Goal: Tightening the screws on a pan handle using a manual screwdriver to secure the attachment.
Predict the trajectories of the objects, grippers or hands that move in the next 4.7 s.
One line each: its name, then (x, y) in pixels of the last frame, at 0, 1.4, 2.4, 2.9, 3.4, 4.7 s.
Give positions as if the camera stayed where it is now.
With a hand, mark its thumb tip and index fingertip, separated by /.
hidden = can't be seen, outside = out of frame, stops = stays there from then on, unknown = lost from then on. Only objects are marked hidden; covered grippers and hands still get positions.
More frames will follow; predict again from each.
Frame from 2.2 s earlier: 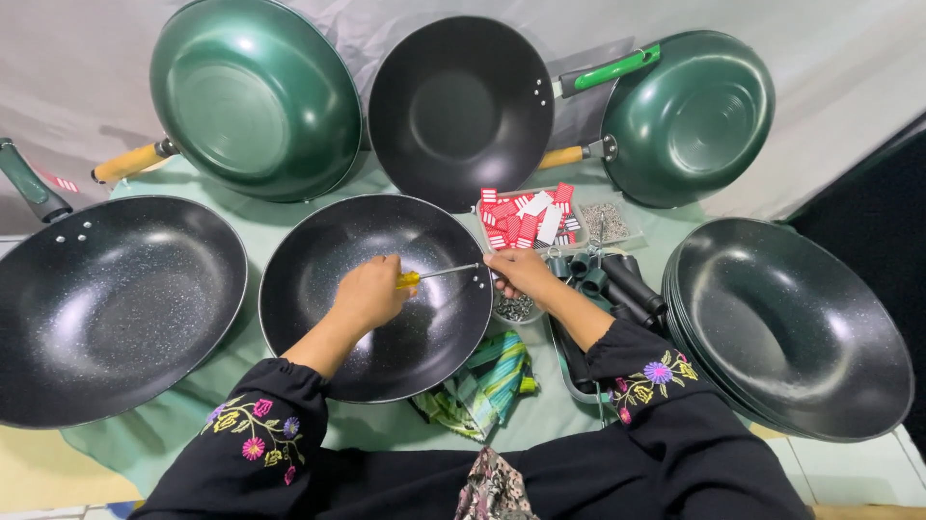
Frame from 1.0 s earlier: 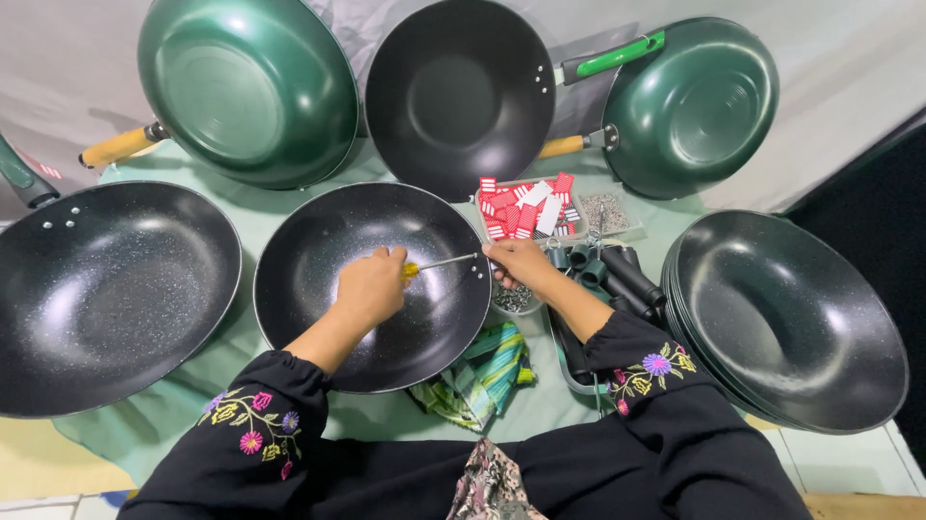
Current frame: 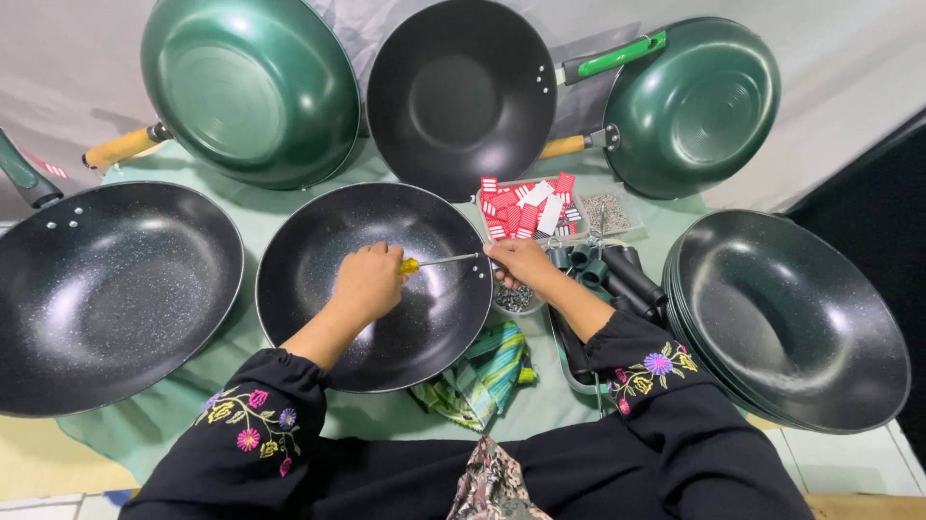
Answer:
yellow-handled screwdriver: (422, 264) (420, 279) stops
left hand: (398, 282)/(394, 262) (400, 297)/(392, 279) stops

